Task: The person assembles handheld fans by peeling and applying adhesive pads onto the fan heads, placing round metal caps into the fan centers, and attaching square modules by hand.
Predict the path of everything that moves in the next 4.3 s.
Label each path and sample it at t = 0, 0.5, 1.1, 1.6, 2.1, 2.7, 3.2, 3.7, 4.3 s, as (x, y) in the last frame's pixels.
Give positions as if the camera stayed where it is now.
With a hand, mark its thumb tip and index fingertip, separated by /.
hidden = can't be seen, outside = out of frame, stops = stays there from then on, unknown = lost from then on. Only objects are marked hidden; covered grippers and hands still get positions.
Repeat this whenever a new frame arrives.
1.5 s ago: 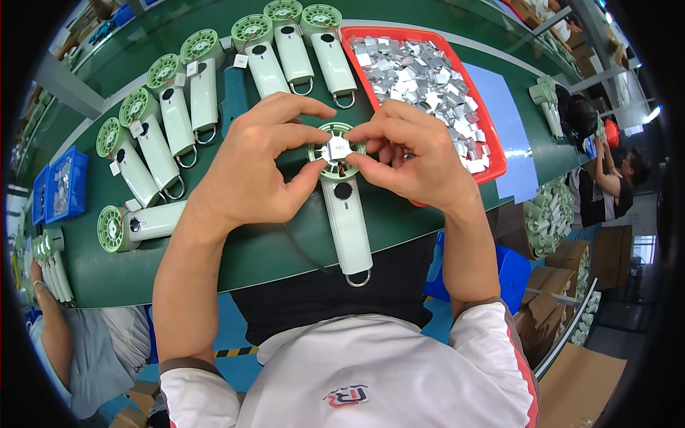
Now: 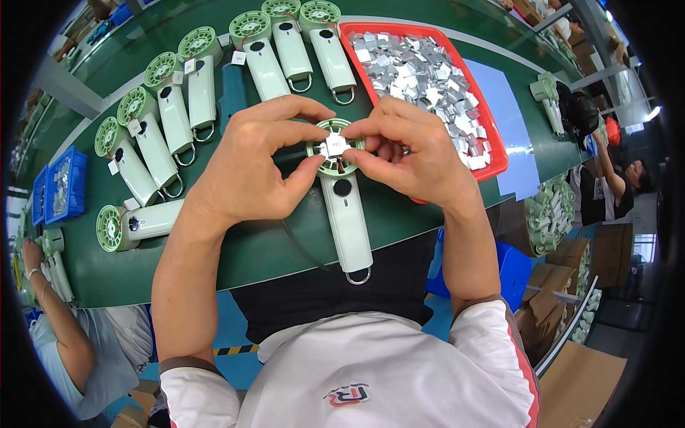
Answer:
left hand: (309, 159)/(326, 135) (315, 159)/(327, 133) (316, 154)/(325, 133) (320, 148)/(323, 128) (318, 145)/(323, 127) (312, 149)/(322, 129) (322, 149)/(324, 131) (322, 148)/(326, 131) (315, 150)/(324, 129)

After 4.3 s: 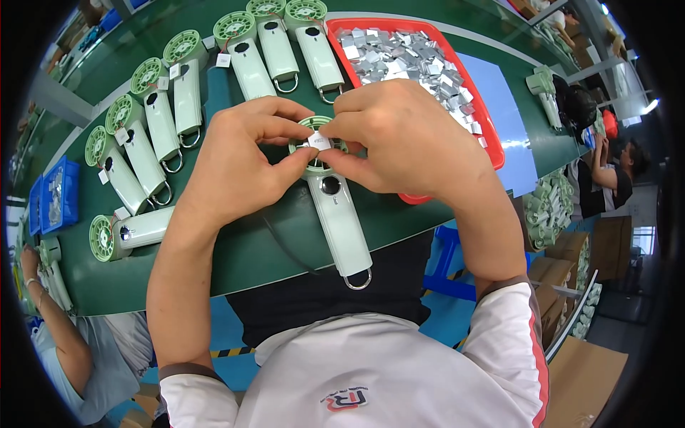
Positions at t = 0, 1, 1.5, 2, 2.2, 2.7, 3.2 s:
small white square module: (319, 141) (316, 140) (321, 140) (321, 143) (324, 140) (300, 145) (283, 147)
left hand: (302, 153)/(311, 130) (306, 151)/(309, 130) (310, 149)/(311, 130) (301, 141)/(314, 133) (314, 139)/(315, 129) (280, 144)/(287, 132) (265, 142)/(275, 132)
right hand: (335, 148)/(336, 134) (332, 143)/(329, 128) (335, 143)/(332, 129) (339, 144)/(337, 132) (341, 140)/(339, 128) (323, 149)/(323, 137) (507, 203)/(518, 192)

